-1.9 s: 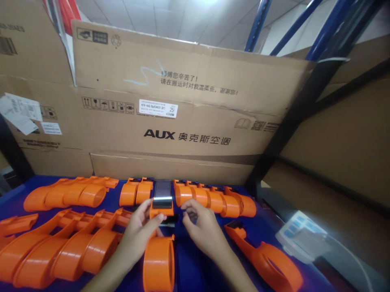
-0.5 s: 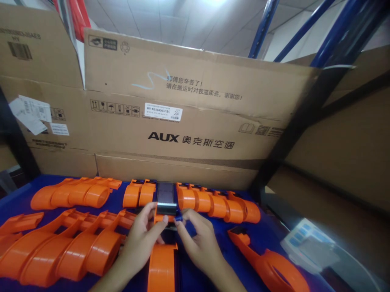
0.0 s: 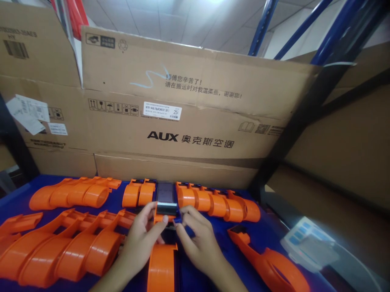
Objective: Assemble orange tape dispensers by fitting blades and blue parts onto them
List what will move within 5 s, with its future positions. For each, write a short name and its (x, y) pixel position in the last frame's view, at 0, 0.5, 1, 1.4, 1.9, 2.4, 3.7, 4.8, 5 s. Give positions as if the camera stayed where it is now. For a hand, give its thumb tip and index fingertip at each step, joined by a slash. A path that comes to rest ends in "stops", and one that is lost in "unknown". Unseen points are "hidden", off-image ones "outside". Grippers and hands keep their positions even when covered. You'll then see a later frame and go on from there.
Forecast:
orange tape dispenser: (163, 248) (162, 247) (168, 261) (163, 263) (152, 255) (147, 248) (172, 260) (182, 235) (181, 229)
small blue side cap: (178, 220) (177, 222) (176, 224) (172, 223) (158, 209) (147, 201) (170, 220) (163, 219) (163, 217)
translucent blue guard plate: hidden hidden hidden hidden hidden hidden (192, 221) (189, 205) (186, 207)
left hand: (168, 215)/(165, 205) (168, 212)/(167, 201) (176, 229)/(179, 209) (173, 222)/(176, 212) (157, 204)/(164, 201) (147, 196)/(159, 193) (167, 220)/(172, 206) (165, 219)/(160, 196) (167, 219)/(159, 198)
right hand: (178, 219)/(183, 233) (184, 218)/(190, 232) (181, 216)/(177, 208) (176, 216)/(183, 219) (176, 222)/(183, 234) (179, 254)/(183, 258) (191, 203)/(198, 219) (192, 210)/(189, 198) (190, 216)/(187, 201)

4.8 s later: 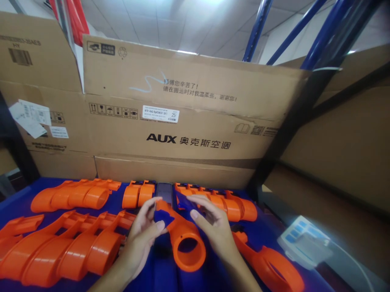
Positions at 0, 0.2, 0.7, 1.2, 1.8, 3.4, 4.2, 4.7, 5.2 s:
orange tape dispenser: (180, 234) (180, 229) (179, 228) (176, 229) (169, 212) hidden (114, 195) stops
translucent blue guard plate: (187, 205) (184, 207) (182, 210) (181, 217) (173, 223) hidden hidden hidden hidden
right hand: (190, 210)/(187, 198) (188, 215)/(185, 201) (185, 216)/(181, 203) (181, 228)/(179, 202) (178, 232)/(176, 206) (205, 200)/(182, 196) (208, 199)/(181, 211) (212, 197)/(185, 212) (214, 198)/(186, 210)

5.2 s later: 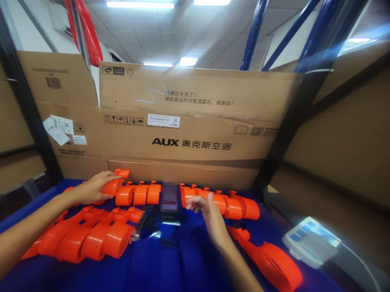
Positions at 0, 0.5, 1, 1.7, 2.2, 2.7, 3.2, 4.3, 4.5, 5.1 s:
orange tape dispenser: (113, 184) (159, 214) (179, 227) (145, 199) (143, 201) (145, 201) (145, 201) (164, 222) stops
left hand: (112, 192)/(122, 177) (152, 239)/(174, 209) (177, 208)/(178, 192) (149, 187)/(157, 194) (150, 187)/(157, 195) (152, 188)/(157, 195) (152, 189)/(155, 198) (171, 204)/(172, 202) stops
right hand: (212, 193)/(188, 205) (191, 197)/(183, 195) (191, 196)/(189, 207) (158, 249)/(155, 245) (165, 229)/(163, 237) (176, 217)/(177, 229) (167, 231)/(162, 236) (191, 199)/(193, 196) (190, 200)/(191, 198) (188, 202)/(191, 195)

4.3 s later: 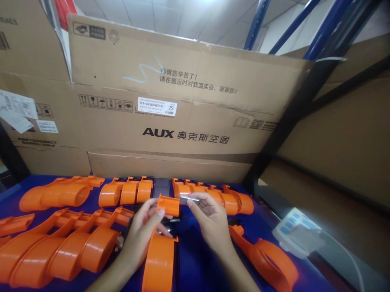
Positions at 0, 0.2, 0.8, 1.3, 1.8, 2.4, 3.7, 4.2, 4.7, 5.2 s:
orange tape dispenser: (161, 246) (161, 244) (163, 244) (160, 241) (161, 244) (155, 238) (159, 242) (163, 249) (163, 250) (158, 245)
metal cutting blade: (190, 198) (188, 200) (186, 200) (179, 195) (174, 198) (162, 191) (165, 193) (170, 200) (168, 201) (160, 196)
black plastic blade cover: hidden hidden hidden hidden hidden hidden (184, 206) (173, 206) (169, 208) (160, 201)
left hand: (165, 206)/(165, 201) (164, 205)/(163, 202) (165, 207)/(164, 201) (160, 203)/(158, 198) (163, 206)/(162, 201) (158, 200)/(156, 196) (162, 204)/(160, 196) (170, 212)/(167, 202) (169, 216)/(167, 203) (164, 207)/(162, 201)
right hand: (188, 199)/(189, 195) (187, 200)/(187, 197) (185, 202)/(187, 194) (190, 200)/(187, 197) (185, 205)/(180, 203) (177, 214)/(176, 219) (180, 208)/(181, 204) (181, 212)/(176, 200) (185, 211)/(179, 200) (171, 233)/(176, 226)

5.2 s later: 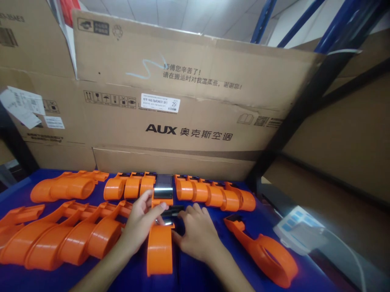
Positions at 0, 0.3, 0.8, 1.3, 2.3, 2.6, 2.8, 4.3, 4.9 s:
orange tape dispenser: (160, 236) (160, 237) (160, 236) (161, 237) (163, 238) (162, 238) (160, 247) (152, 245) (152, 245)
black plastic blade cover: (163, 195) (163, 195) (164, 196) (165, 197) (166, 200) (164, 197) (171, 202) hidden hidden
small blue side cap: hidden hidden (185, 198) (188, 196) (176, 209) hidden hidden (155, 197) (154, 197)
left hand: (167, 201)/(164, 195) (167, 202)/(164, 195) (167, 200)/(165, 195) (168, 201)/(167, 196) (169, 203)/(166, 197) (169, 203)/(167, 195) (173, 211)/(169, 190) (154, 192)/(164, 188) (155, 193)/(165, 188)
right hand: (172, 226)/(178, 220) (174, 226)/(174, 219) (181, 201)/(183, 201) (189, 200)/(185, 194) (177, 210)/(181, 219) (185, 207)/(186, 212) (188, 201)/(183, 190) (168, 251)/(177, 243) (171, 220)/(175, 226)

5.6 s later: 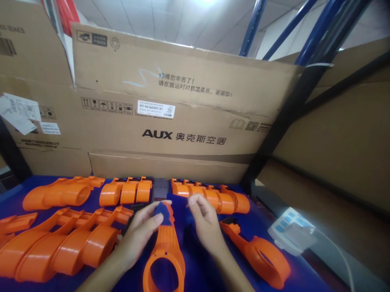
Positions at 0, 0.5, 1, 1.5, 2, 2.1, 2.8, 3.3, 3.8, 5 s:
orange tape dispenser: (166, 253) (165, 250) (175, 227) (174, 224) (168, 214) (168, 210) (167, 207) (166, 206) (176, 207) (96, 192)
translucent blue guard plate: (190, 219) (176, 205) (179, 205) (178, 208) (175, 215) (176, 216) (174, 219) (173, 217) (193, 195) hidden
left hand: (162, 212)/(169, 200) (158, 207)/(165, 199) (162, 211)/(157, 194) (162, 213)/(155, 192) (156, 215)/(153, 190) (160, 215)/(155, 191) (163, 214)/(154, 201) (162, 213)/(154, 198) (175, 238)/(167, 197) (105, 186)/(101, 178)
right hand: (189, 197)/(189, 209) (179, 205)/(178, 207) (182, 211)/(181, 198) (178, 212)/(178, 201) (170, 227)/(174, 198) (172, 224)/(173, 200) (172, 223)/(173, 205) (170, 228)/(172, 204) (195, 211)/(182, 192) (210, 197)/(182, 208)

